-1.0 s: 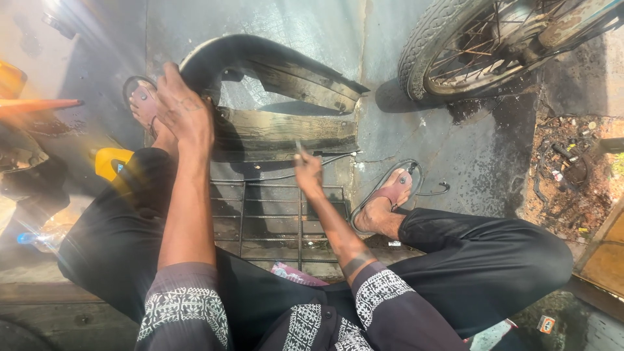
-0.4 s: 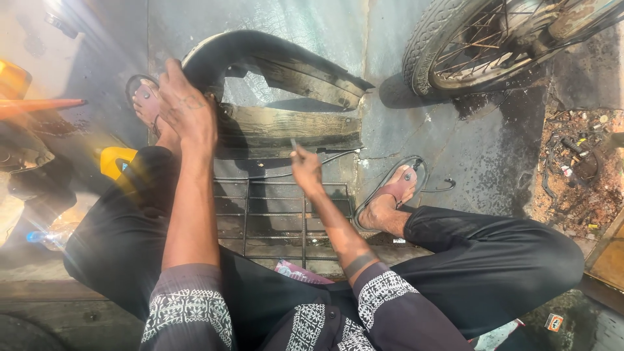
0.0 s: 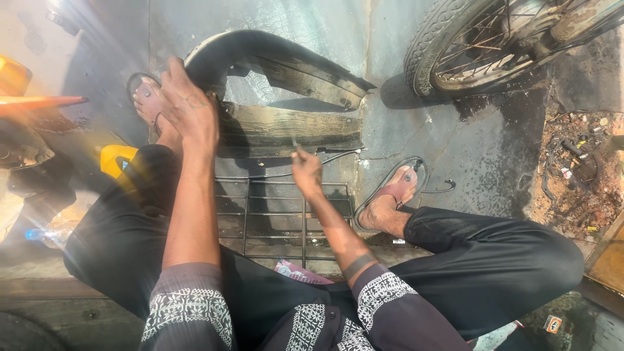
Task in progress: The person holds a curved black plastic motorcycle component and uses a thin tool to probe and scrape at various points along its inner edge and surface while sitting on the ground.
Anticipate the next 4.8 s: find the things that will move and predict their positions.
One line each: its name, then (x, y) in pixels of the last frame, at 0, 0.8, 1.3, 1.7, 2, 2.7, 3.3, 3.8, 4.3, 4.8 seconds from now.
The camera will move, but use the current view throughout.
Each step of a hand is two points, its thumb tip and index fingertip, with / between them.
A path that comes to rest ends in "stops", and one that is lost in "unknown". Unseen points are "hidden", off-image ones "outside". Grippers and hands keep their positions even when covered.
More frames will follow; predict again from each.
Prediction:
thin metal scraping tool: (296, 146) (302, 147) (311, 144) (310, 145) (273, 144) (317, 140) (271, 137) (279, 145) (283, 149) (281, 144)
right hand: (294, 155)/(296, 146) (303, 150)/(305, 145) (310, 150)/(312, 146) (304, 147)/(307, 143) (280, 152)/(283, 145) (311, 142)/(314, 135) (272, 146)/(275, 136) (270, 148)/(271, 143) (268, 150)/(274, 140) (270, 147)/(277, 137)

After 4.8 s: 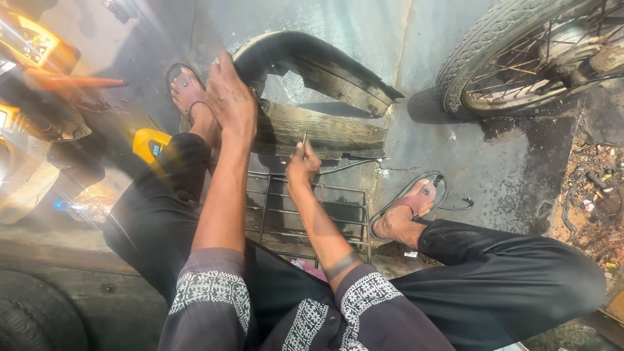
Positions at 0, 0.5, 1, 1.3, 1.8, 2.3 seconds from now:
thin metal scraping tool: (304, 143) (304, 137) (303, 134) (295, 132) (291, 130) (290, 132)
right hand: (293, 146)/(300, 136) (295, 136)/(298, 128) (297, 133)/(300, 122) (291, 134)/(295, 124) (288, 130)/(293, 120) (284, 134)/(290, 124)

